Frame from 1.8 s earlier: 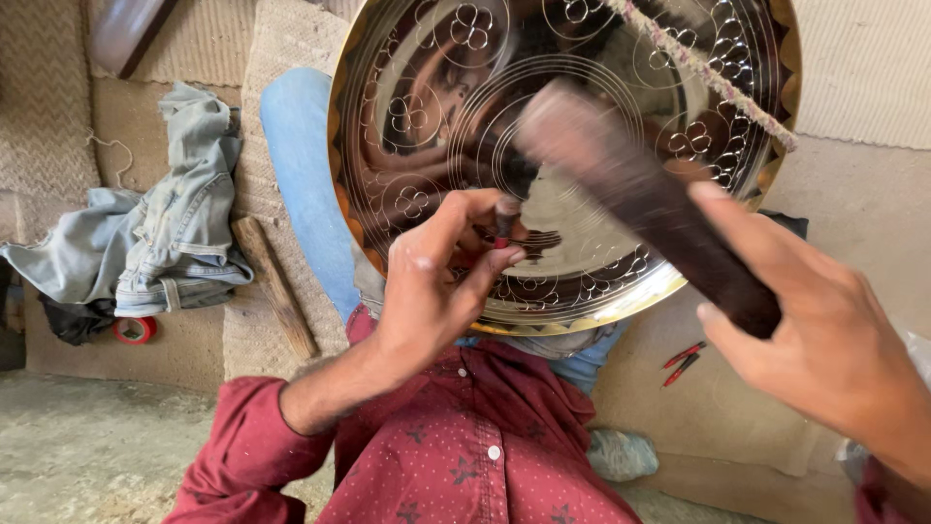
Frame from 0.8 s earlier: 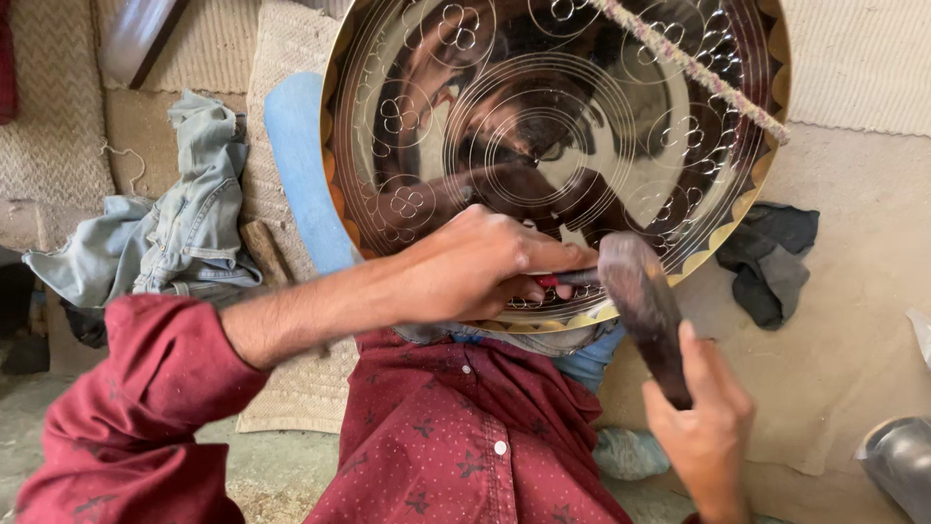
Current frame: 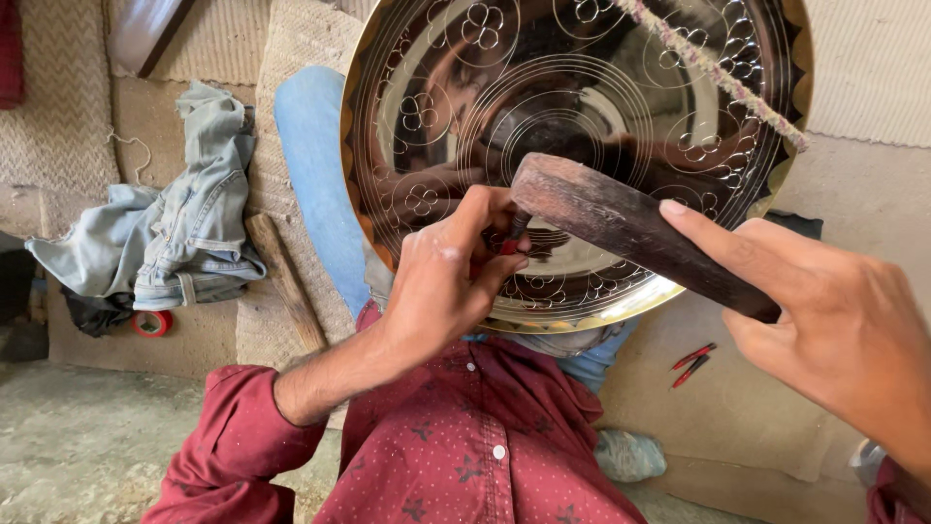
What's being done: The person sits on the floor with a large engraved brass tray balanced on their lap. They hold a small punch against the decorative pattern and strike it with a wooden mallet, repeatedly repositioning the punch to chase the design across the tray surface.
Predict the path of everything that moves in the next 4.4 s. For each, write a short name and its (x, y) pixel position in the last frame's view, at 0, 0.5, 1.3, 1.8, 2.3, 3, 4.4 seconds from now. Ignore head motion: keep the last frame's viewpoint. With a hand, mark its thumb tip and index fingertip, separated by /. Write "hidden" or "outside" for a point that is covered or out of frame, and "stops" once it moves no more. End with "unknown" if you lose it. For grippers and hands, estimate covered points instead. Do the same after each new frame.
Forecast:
dark wooden mallet: (644, 234) (833, 248) (688, 374) (728, 413) (659, 396) (660, 394) (637, 225)
small metal punch with red band: (514, 234) (549, 244) (567, 322) (560, 336) (593, 315) (559, 320) (503, 229)
left hand: (516, 258)/(511, 203) (541, 269)/(562, 208) (536, 327)/(613, 322) (523, 337)/(599, 347) (553, 314)/(617, 324) (529, 327)/(602, 326) (505, 256)/(499, 208)
right hand: (740, 301)/(692, 197) (720, 337)/(799, 270) (607, 382)/(667, 367) (628, 380)/(710, 379) (613, 374)/(661, 376) (615, 386)/(696, 390) (732, 294)/(685, 176)

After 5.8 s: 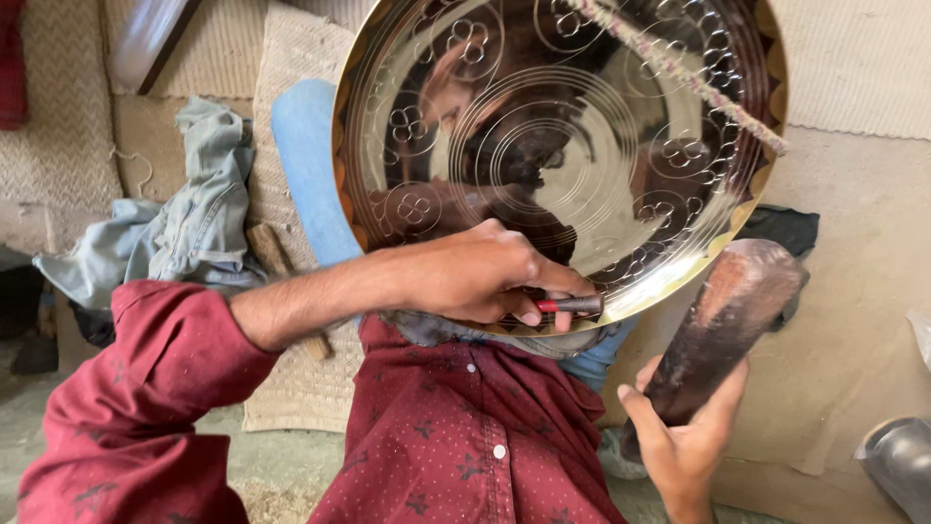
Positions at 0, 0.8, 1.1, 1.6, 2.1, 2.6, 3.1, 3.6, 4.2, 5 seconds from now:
dark wooden mallet: (713, 344) (680, 256) (679, 232) (646, 280) (793, 319) (817, 287) (819, 193) (767, 181) (785, 317) (776, 276)
small metal punch with red band: (564, 306) (520, 244) (509, 236) (536, 256) (590, 193) (637, 210) (620, 194) (595, 190) (636, 257) (626, 221)
left hand: (539, 321)/(605, 294) (504, 269)/(534, 214) (502, 265)/(511, 205) (508, 278)/(557, 227) (589, 217)/(610, 152) (618, 238)/(674, 178) (599, 218)/(638, 167) (581, 210)/(601, 148) (599, 264)/(690, 244) (608, 240)/(661, 189)
right hand: (628, 386)/(687, 334) (678, 345)/(688, 260) (693, 332)/(707, 229) (681, 348)/(720, 260) (638, 304)/(719, 280) (702, 325)/(821, 300) (758, 290)/(833, 213) (812, 275)/(853, 170) (678, 346)/(763, 310) (705, 319)/(843, 309)

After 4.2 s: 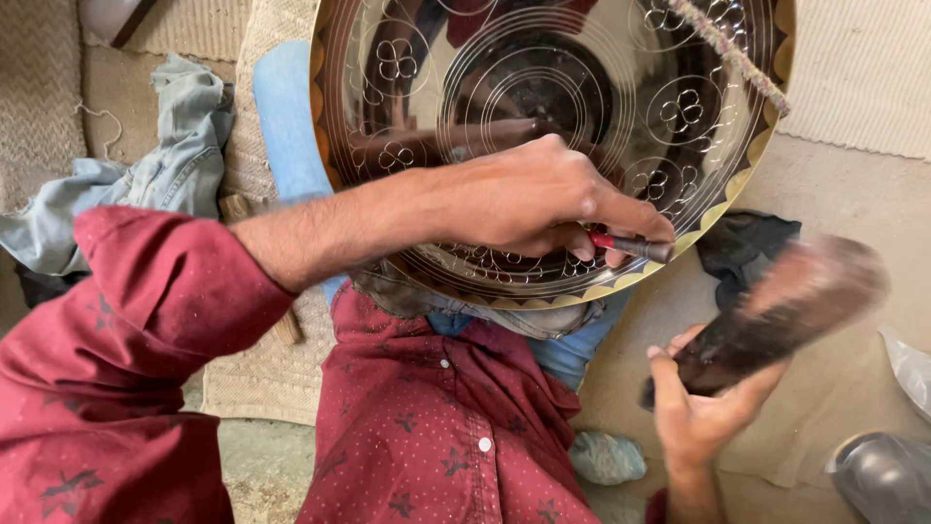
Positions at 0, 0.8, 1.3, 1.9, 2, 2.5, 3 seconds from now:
dark wooden mallet: (767, 320) (760, 278) (731, 214) (688, 164) (724, 142) (772, 275) (666, 328)
small metal punch with red band: (626, 245) (617, 205) (605, 191) (533, 176) (542, 173) (617, 231) (600, 286)
left hand: (587, 252)/(680, 232) (598, 226)/(654, 172) (579, 202)/(628, 156) (540, 198)/(528, 147) (550, 195)/(537, 138) (579, 247)/(642, 206) (565, 292)/(651, 299)
right hand: (660, 348)/(745, 313) (688, 321)/(825, 311) (724, 290)/(779, 224) (813, 258)/(774, 128) (814, 263)/(776, 134) (718, 332)/(798, 266) (631, 348)/(705, 335)

